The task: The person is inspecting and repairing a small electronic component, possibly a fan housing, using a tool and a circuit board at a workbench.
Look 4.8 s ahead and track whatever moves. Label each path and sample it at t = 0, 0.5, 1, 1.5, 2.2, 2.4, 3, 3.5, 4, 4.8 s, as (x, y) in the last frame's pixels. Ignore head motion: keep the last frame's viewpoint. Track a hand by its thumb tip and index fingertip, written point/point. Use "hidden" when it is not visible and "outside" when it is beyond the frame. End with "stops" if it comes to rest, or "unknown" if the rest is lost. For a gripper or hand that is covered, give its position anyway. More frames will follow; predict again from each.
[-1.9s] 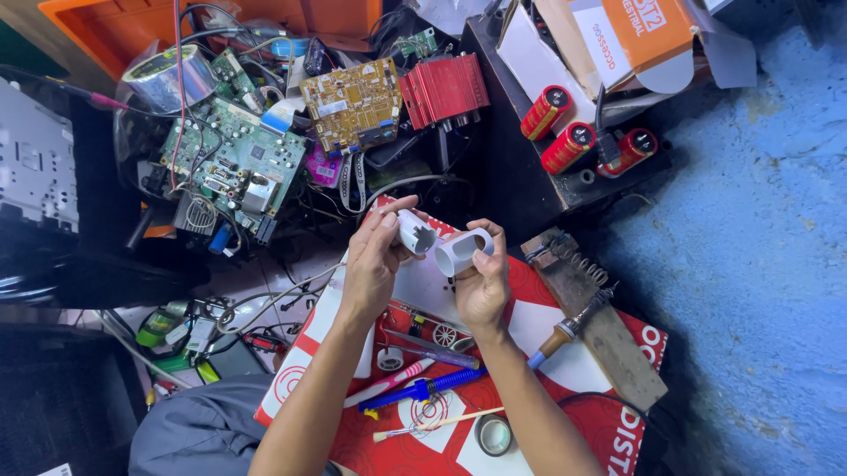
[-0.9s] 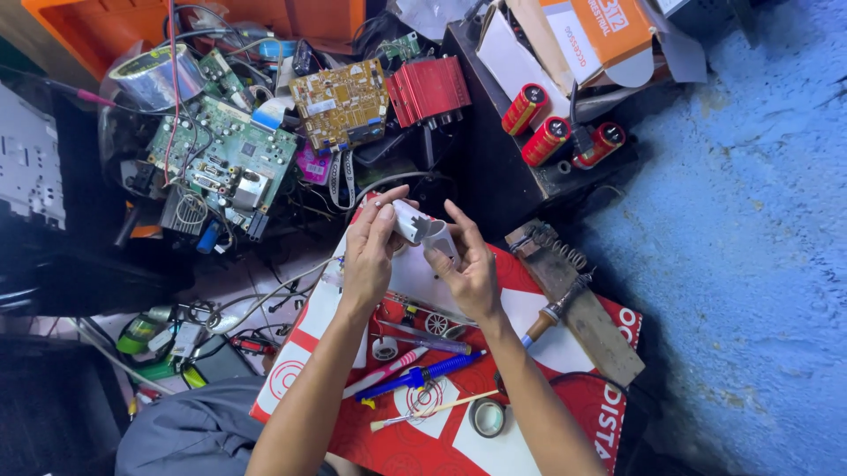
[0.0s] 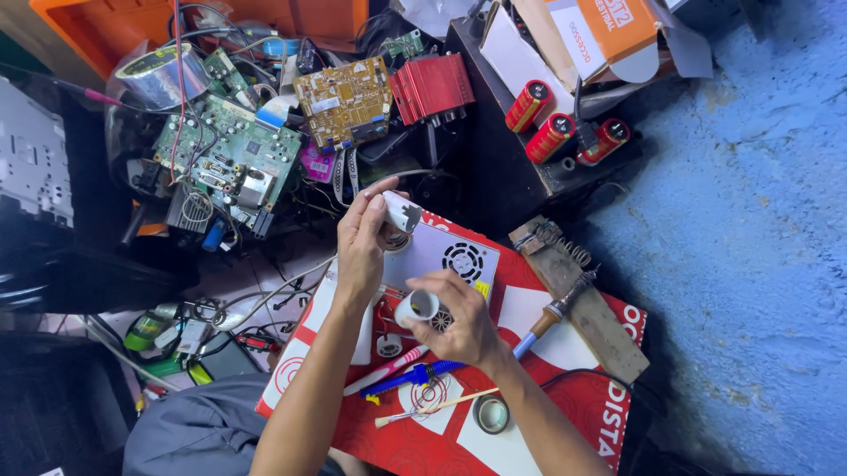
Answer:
white notched cylindrical fan motor unit: (401, 212) (413, 218) (443, 220) (448, 214) (453, 218) (454, 218) (451, 219) stops
white plastic tube housing with oval cutout: (417, 308) (396, 319) (398, 312) stops
left hand: (378, 202)/(393, 181) (391, 204)/(406, 183) (433, 226)/(432, 193) (441, 230)/(434, 193) (450, 235)/(438, 206) (450, 236)/(439, 208) (449, 235)/(440, 209) (444, 233)/(439, 205) (428, 220)/(432, 192) (432, 223)/(435, 192)
right hand: (404, 318)/(406, 284) (376, 342)/(387, 302) (438, 234)/(469, 192) (454, 225)/(455, 214) (456, 225)/(455, 221) (462, 222)/(456, 223) (457, 224)/(453, 221) (450, 230)/(460, 197) (445, 237)/(459, 205) (439, 244)/(452, 206)

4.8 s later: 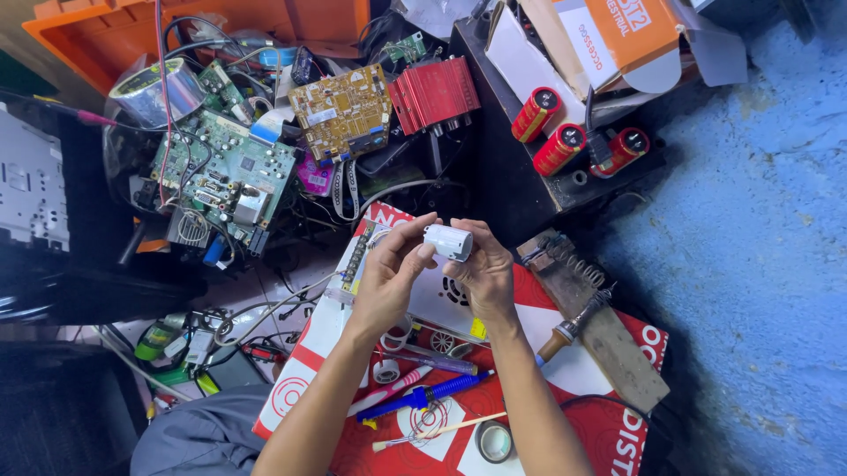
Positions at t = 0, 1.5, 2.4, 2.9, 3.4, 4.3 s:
white notched cylindrical fan motor unit: (447, 242) (460, 238) (467, 245) stops
left hand: (430, 246)/(434, 212) (444, 254)/(439, 241) (463, 273)/(461, 267) (449, 268)/(449, 262) (444, 265)/(448, 260) (434, 264)/(446, 258)
right hand: (439, 266)/(453, 225) (480, 241)/(473, 209) (499, 239)/(460, 223) (494, 242)/(465, 218) stops

